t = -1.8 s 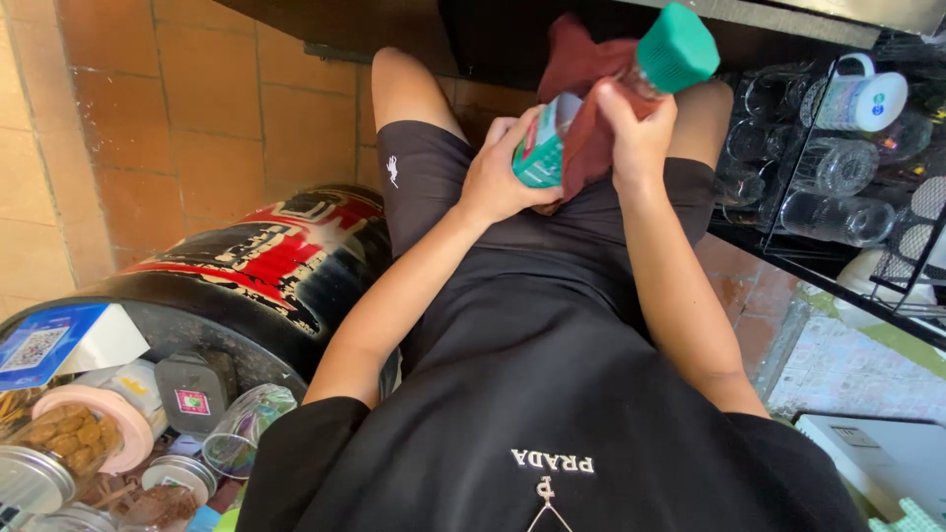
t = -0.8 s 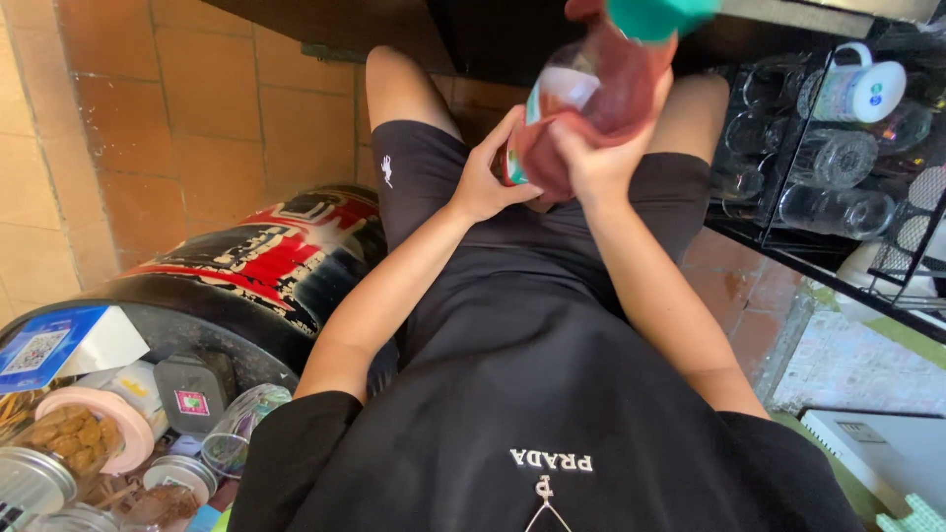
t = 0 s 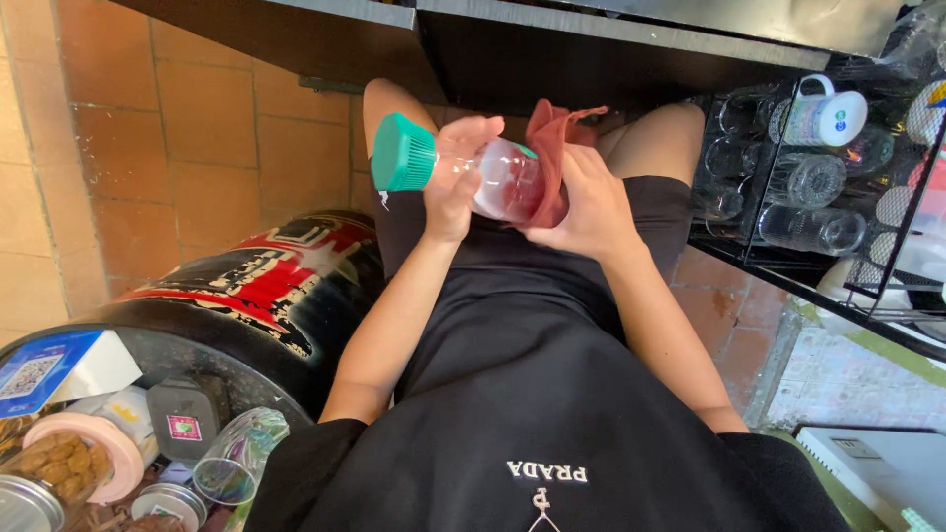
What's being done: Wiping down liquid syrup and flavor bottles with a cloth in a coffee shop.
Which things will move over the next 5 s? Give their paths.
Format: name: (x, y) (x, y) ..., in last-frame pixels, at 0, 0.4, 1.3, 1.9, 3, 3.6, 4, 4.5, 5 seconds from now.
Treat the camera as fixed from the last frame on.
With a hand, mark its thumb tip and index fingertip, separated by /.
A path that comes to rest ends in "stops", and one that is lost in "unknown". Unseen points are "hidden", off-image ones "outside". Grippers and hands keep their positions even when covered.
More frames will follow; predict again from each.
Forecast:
pink guava syrup bottle with teal cap: (485, 174) (444, 207) (449, 274) (463, 279) (460, 240) (482, 265) (451, 227) (480, 236) (474, 235)
rust-red cloth: (550, 160) (568, 190) (511, 206) (551, 234) (531, 215) (565, 200) (524, 188) (546, 203) (520, 173)
left hand: (476, 180)/(477, 122) (398, 235)/(413, 174) (431, 295)/(459, 253) (445, 304)/(478, 258) (463, 256)/(477, 216) (487, 303)/(503, 249) (489, 247)/(491, 194) (484, 266)/(498, 196) (491, 279)/(494, 188)
right hand: (521, 228)/(542, 146) (600, 235)/(536, 152) (529, 240)/(511, 151) (519, 240)/(535, 228) (528, 228)/(540, 185) (527, 201)/(511, 180) (516, 294)/(498, 227) (517, 309)/(498, 189) (471, 286)/(443, 212)

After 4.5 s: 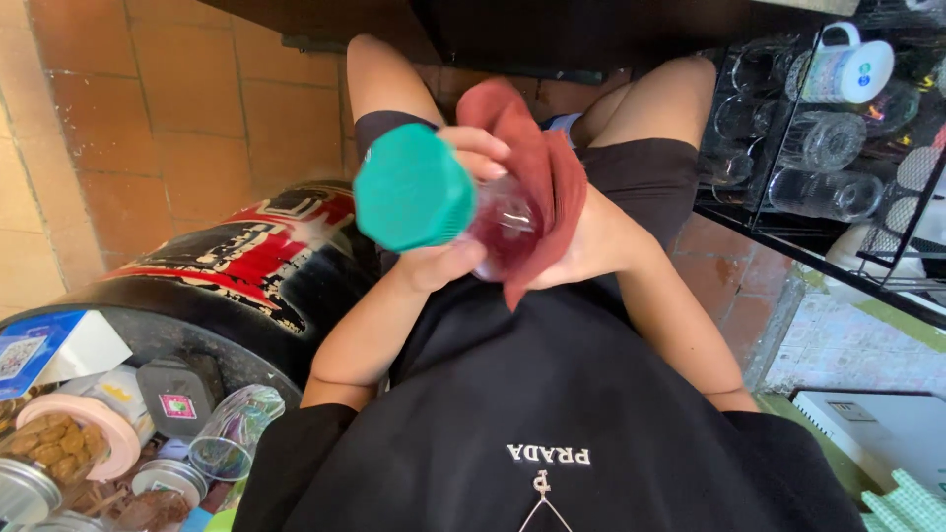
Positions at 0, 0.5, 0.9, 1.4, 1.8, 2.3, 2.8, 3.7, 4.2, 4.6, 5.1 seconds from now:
pink guava syrup bottle with teal cap: (473, 214) (467, 214) (453, 215) (557, 232) (543, 200) (527, 150) (449, 143) (494, 156) (448, 119) (454, 127) (451, 102)
rust-red cloth: (544, 177) (516, 145) (506, 153) (521, 170) (464, 133) (483, 180) (496, 150) (509, 104) (441, 151) (477, 170) (503, 191)
left hand: (478, 247)/(492, 171) (485, 261)/(487, 162) (498, 243)/(465, 166) (430, 117)/(490, 114) (401, 123)/(411, 93) (499, 204)/(471, 90) (459, 182)/(456, 103) (451, 187)/(421, 95) (389, 131)/(375, 58) (412, 174)/(411, 48) (471, 201)/(471, 119)
right hand: (514, 291)/(493, 163) (466, 267)/(435, 189) (435, 228)/(427, 143) (549, 234)/(541, 143) (575, 216)/(564, 119) (524, 190)/(531, 88) (494, 236)/(493, 159) (581, 178)/(515, 169) (516, 209)/(537, 133) (538, 212)/(552, 142) (510, 220)/(593, 114)

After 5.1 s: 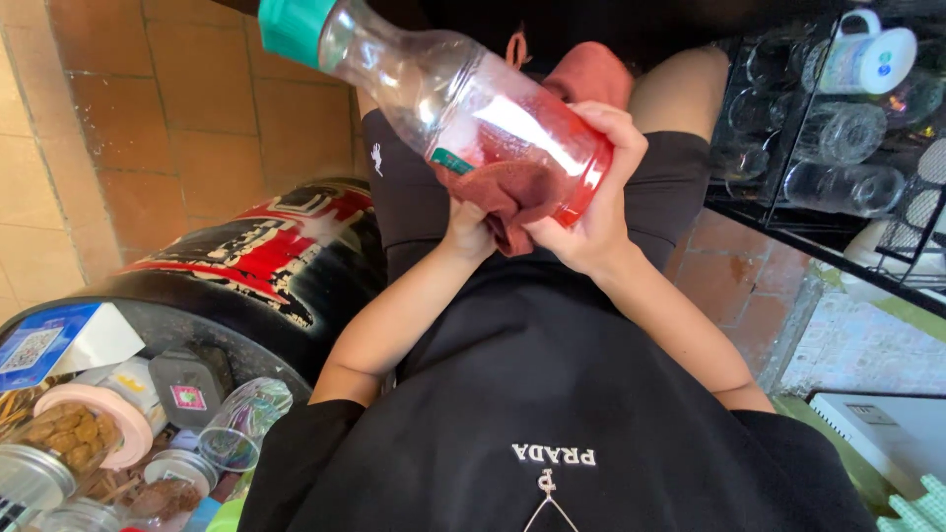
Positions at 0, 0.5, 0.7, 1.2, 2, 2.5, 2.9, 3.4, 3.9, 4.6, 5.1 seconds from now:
pink guava syrup bottle with teal cap: (458, 103) (417, 160) (425, 159) (438, 119) (475, 147) (457, 178) (440, 193) (473, 141) (499, 161) (502, 273) (478, 211)
rust-red cloth: (510, 192) (402, 193) (417, 200) (446, 160) (511, 243) (541, 149) (695, 79) (517, 145) (511, 218) (432, 182) (471, 116)
left hand: (478, 203)/(478, 120) (320, 178)/(345, 53) (343, 191)/(349, 68) (380, 139)/(393, 59) (464, 224)/(474, 112) (486, 207)/(462, 146) (462, 223)/(444, 164) (491, 169)/(484, 121) (496, 208)/(493, 119) (509, 334)/(546, 250) (513, 233)/(491, 175)
right hand: (516, 222)/(602, 116) (538, 229)/(531, 159) (562, 176)/(516, 164) (499, 227)/(546, 156) (560, 168)/(553, 130) (548, 159)/(541, 139) (716, 97)/(707, 59) (567, 214)/(514, 200) (494, 208)/(525, 123) (519, 277)/(484, 223) (473, 203)/(479, 147)

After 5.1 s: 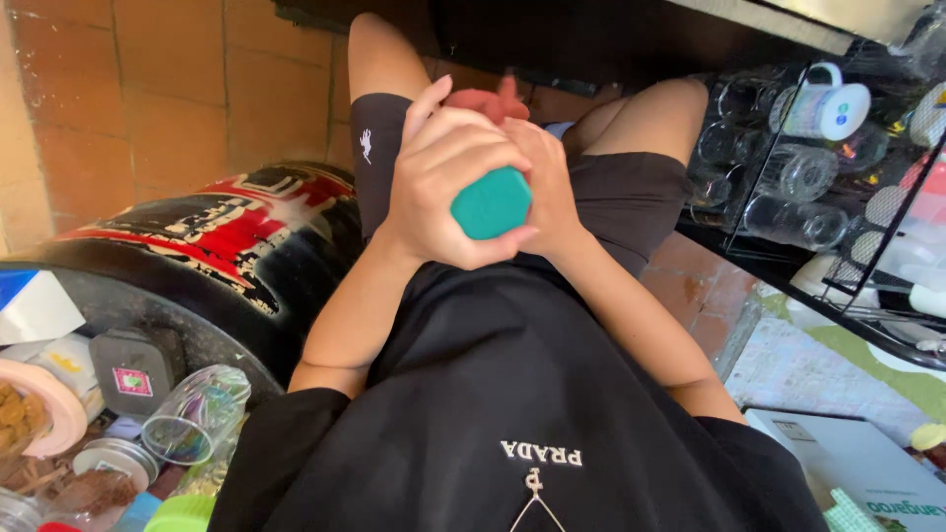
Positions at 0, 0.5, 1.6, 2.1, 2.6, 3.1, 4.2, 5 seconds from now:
pink guava syrup bottle with teal cap: (491, 204) (411, 193) (382, 118) (403, 128) (405, 122) (393, 106) (372, 101) (399, 122)
rust-red cloth: (488, 106) (473, 120) (439, 142) (447, 141) (423, 172) (439, 136) (426, 111) (448, 136)
left hand: (531, 228)/(519, 168) (457, 211)/(419, 143) (403, 94)/(315, 50) (376, 137)/(334, 66) (436, 155)/(389, 44) (424, 75)/(347, 38) (379, 94)/(341, 22) (371, 112)/(349, 21)
right hand: (480, 195)/(492, 139) (443, 222)/(439, 154) (409, 206)/(433, 95) (407, 205)/(441, 97) (394, 195)/(431, 83) (400, 198)/(426, 83) (390, 175)/(417, 55) (416, 195)/(428, 94)

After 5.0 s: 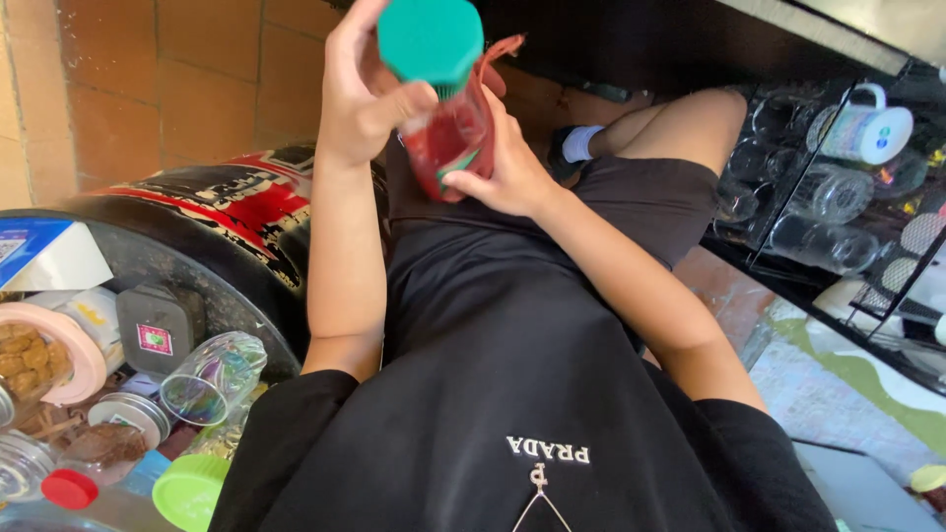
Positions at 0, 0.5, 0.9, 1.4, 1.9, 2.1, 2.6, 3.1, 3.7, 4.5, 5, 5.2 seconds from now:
pink guava syrup bottle with teal cap: (440, 106) (423, 128) (451, 138) (464, 139) (465, 137) (466, 134) (456, 133) (463, 134) (468, 134) (408, 80) (437, 90) (416, 98)
rust-red cloth: (485, 126) (487, 92) (516, 87) (583, 62) (527, 119) (542, 105) (537, 99) (523, 103) (584, 60) (458, 92) (484, 101) (467, 97)
left hand: (420, 92)/outside (408, 162)/(422, 66) (463, 183)/(480, 96) (473, 185)/(488, 99) (475, 181)/(489, 102) (474, 176)/(489, 94) (457, 169)/(472, 82) (470, 174)/(480, 84) (482, 175)/(490, 86) (415, 88)/(378, 31) (421, 131)/(428, 27) (374, 113)/(385, 23)
right hand: (445, 183)/(469, 81) (539, 100)/(498, 85) (503, 121)/(502, 65) (561, 98)/(593, 24) (501, 188)/(516, 91) (507, 163)/(516, 110) (514, 165)/(526, 149) (501, 170)/(523, 151) (613, 95)/(613, 86) (422, 118)/(464, 79) (451, 101)/(438, 33) (418, 176)/(414, 70)

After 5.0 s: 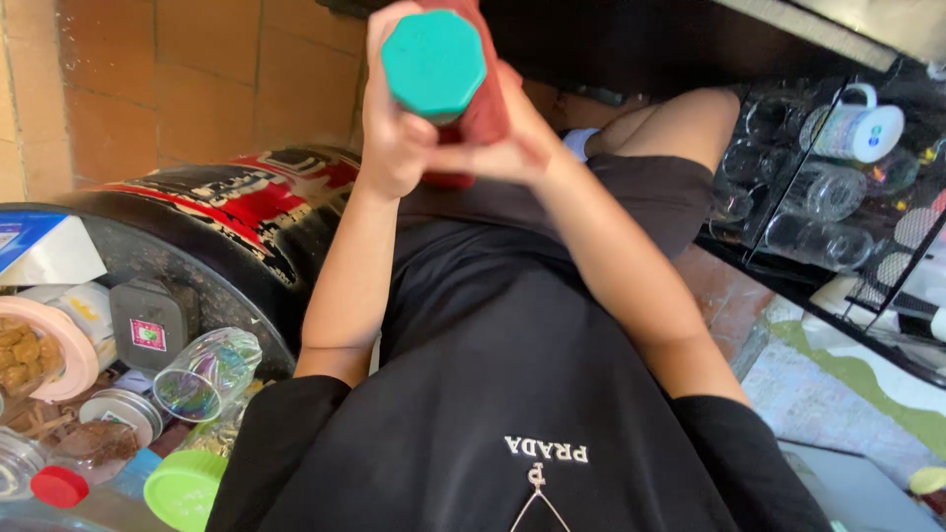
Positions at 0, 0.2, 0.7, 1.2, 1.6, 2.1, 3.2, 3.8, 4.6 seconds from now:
pink guava syrup bottle with teal cap: (439, 92) (419, 98) (376, 84) (467, 149) (466, 146) (437, 126) (393, 209) (448, 110) (402, 90)
rust-red cloth: (485, 103) (468, 98) (435, 109) (439, 225) (475, 205) (453, 178) (535, 236) (568, 169) (596, 199)
left hand: (424, 130)/(431, 30) (378, 112)/(388, 25) (324, 80)/(341, 24) (490, 211)/(480, 80) (511, 138)/(517, 121) (461, 133)/(468, 94) (174, 149)/(199, 31) (480, 167)/(416, 53) (352, 146)/(376, 24)
right hand: (452, 103)/(440, 37) (420, 176)/(417, 72) (444, 140)/(418, 90) (463, 191)/(453, 84) (422, 181)/(431, 109) (427, 157)/(426, 81) (478, 217)/(498, 159) (501, 216)/(543, 114) (493, 249)/(531, 56)

